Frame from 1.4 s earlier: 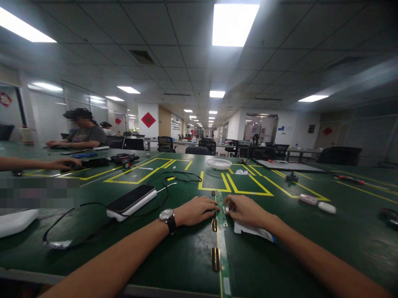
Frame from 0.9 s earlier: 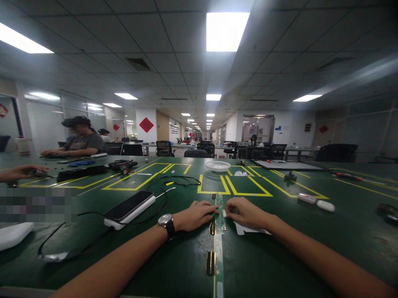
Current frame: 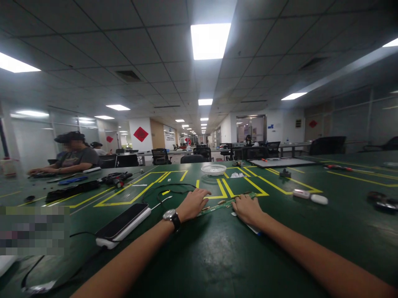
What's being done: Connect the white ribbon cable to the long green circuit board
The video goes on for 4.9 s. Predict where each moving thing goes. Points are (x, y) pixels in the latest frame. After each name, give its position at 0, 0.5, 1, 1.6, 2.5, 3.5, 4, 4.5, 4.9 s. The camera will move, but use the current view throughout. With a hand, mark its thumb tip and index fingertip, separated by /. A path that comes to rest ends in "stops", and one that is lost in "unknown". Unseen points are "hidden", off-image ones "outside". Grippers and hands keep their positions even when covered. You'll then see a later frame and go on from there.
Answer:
long green circuit board: (218, 206) (224, 206) (210, 227) (217, 235) (218, 235) (221, 205) (221, 206) (211, 213) (226, 231)
white ribbon cable with blue end: (251, 228) (251, 228) (251, 228) (261, 225) (249, 229) stops
left hand: (208, 201)/(212, 197) (216, 213)/(220, 212) (212, 212)/(217, 209) (218, 223)/(224, 215) (217, 222)/(223, 216) (206, 206)/(209, 202) (207, 211)/(208, 211) (204, 205)/(206, 203) (215, 220)/(219, 208)
right hand: (233, 202)/(236, 205) (230, 204)/(233, 201) (224, 217)/(222, 217) (240, 214)/(239, 212) (228, 216)/(228, 217) (235, 202)/(237, 205) (231, 206)/(233, 204) (226, 206)/(226, 203) (229, 206)/(226, 206)

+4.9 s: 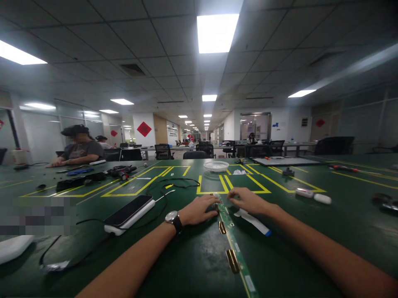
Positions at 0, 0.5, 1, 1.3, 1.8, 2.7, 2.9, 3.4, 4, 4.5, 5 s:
long green circuit board: (228, 225) (228, 227) (229, 227) (227, 228) (225, 226) (222, 205) (224, 205) (223, 206) (222, 227) (224, 230) (226, 229)
white ribbon cable with blue end: (254, 222) (259, 222) (256, 226) (254, 225) (253, 223) (259, 227) stops
left hand: (217, 214)/(222, 203) (221, 218)/(224, 210) (221, 218)/(224, 210) (220, 218)/(224, 211) (220, 216)/(225, 211) (213, 207)/(216, 204) (215, 213)/(219, 207) (215, 211)/(218, 207) (218, 216)/(223, 208) (219, 218)/(224, 211) (219, 218)/(224, 211)
right hand: (232, 201)/(228, 201) (237, 210)/(235, 209) (231, 213)/(230, 211) (230, 213)/(229, 211) (230, 212)/(228, 211) (232, 203)/(235, 200) (233, 205)/(235, 199) (233, 202)/(233, 199) (227, 217)/(221, 211) (242, 208)/(242, 206) (236, 211)/(230, 207)

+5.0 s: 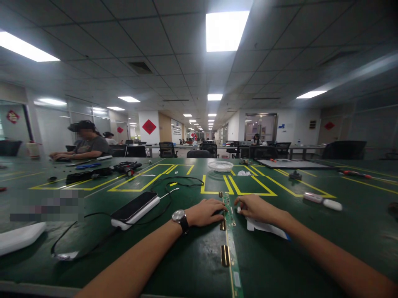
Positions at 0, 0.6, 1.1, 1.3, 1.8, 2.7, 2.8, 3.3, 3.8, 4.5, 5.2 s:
long green circuit board: (230, 230) (229, 230) (227, 229) (227, 229) (230, 201) (238, 196) (238, 196) (233, 195) (225, 199) (225, 203) (220, 221)
white ribbon cable with blue end: (266, 228) (262, 231) (247, 225) stops
left hand: (224, 218)/(228, 212) (224, 218)/(229, 213) (222, 217)/(229, 212) (222, 212)/(228, 210) (216, 200)/(221, 195) (220, 212)/(222, 206) (220, 212)/(222, 207) (220, 206)/(222, 201) (218, 203)/(222, 199) (219, 205)/(222, 201) (224, 216)/(229, 209)
right hand: (241, 212)/(235, 207) (237, 213)/(230, 205) (236, 212)/(230, 209) (234, 211)/(228, 211) (244, 199)/(243, 201) (237, 208)/(241, 199) (237, 210)/(240, 200) (234, 205)/(234, 200) (229, 209)/(226, 201) (227, 208)/(224, 200) (235, 207)/(242, 204)

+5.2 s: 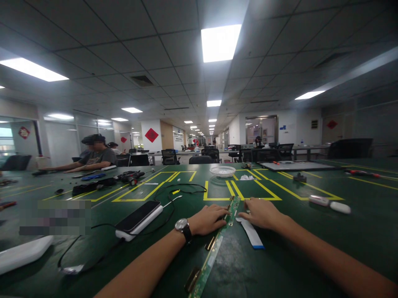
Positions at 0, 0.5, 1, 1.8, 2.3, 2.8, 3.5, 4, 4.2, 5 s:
long green circuit board: (224, 229) (223, 231) (221, 230) (221, 231) (221, 229) (218, 222) (238, 201) (236, 201) (231, 204) (224, 230)
white ribbon cable with blue end: (251, 233) (251, 233) (262, 237) (254, 231) (254, 228) (263, 227) stops
left hand: (227, 224)/(232, 216) (226, 223)/(230, 217) (225, 222)/(229, 216) (224, 222)/(229, 217) (224, 222)/(229, 217) (219, 210)/(223, 207) (221, 216)/(223, 212) (221, 214)/(223, 210) (221, 211)/(223, 208) (227, 224)/(234, 219)
right hand: (238, 214)/(245, 211) (243, 208)/(244, 206) (241, 216)/(240, 214) (235, 213)/(231, 208) (234, 213)/(233, 214) unknown

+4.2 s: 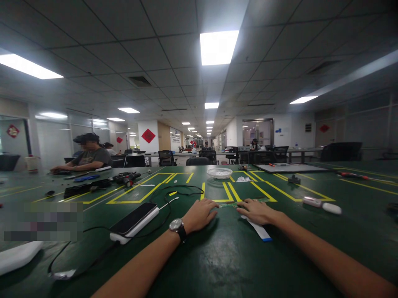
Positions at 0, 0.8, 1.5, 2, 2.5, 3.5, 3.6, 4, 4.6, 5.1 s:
long green circuit board: (228, 205) (220, 232) (219, 234) (219, 236) (219, 235) (218, 227) (218, 219) (228, 207) (229, 208) (231, 206)
white ribbon cable with blue end: (259, 229) (259, 229) (256, 240) (253, 241) (256, 235) stops
left hand: (217, 213)/(220, 209) (223, 226)/(230, 220) (223, 225)/(228, 217) (223, 224)/(229, 218) (222, 224)/(230, 218) (213, 204)/(215, 205) (214, 206)/(216, 206) (215, 209)/(217, 208) (217, 214)/(218, 209) (218, 214)/(219, 210)
right hand: (237, 209)/(237, 205) (246, 211)/(252, 209) (234, 220)/(231, 215) (233, 218)/(232, 215) (233, 219)/(232, 219) (228, 213)/(223, 216) (231, 209)/(229, 214) (236, 208)/(246, 211) (236, 213)/(243, 208) (242, 209)/(252, 210)

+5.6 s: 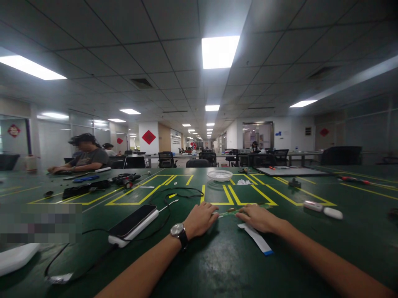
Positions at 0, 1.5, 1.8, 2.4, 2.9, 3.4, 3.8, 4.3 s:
long green circuit board: (228, 213) (225, 239) (226, 239) (226, 240) stops
left hand: (219, 215)/(219, 211) (224, 225)/(226, 221) stops
right hand: (236, 214)/(238, 216) (267, 215)/(262, 210) (247, 198)/(253, 201) (245, 214)/(250, 211) (238, 224)/(238, 222) (235, 225)/(233, 223) stops

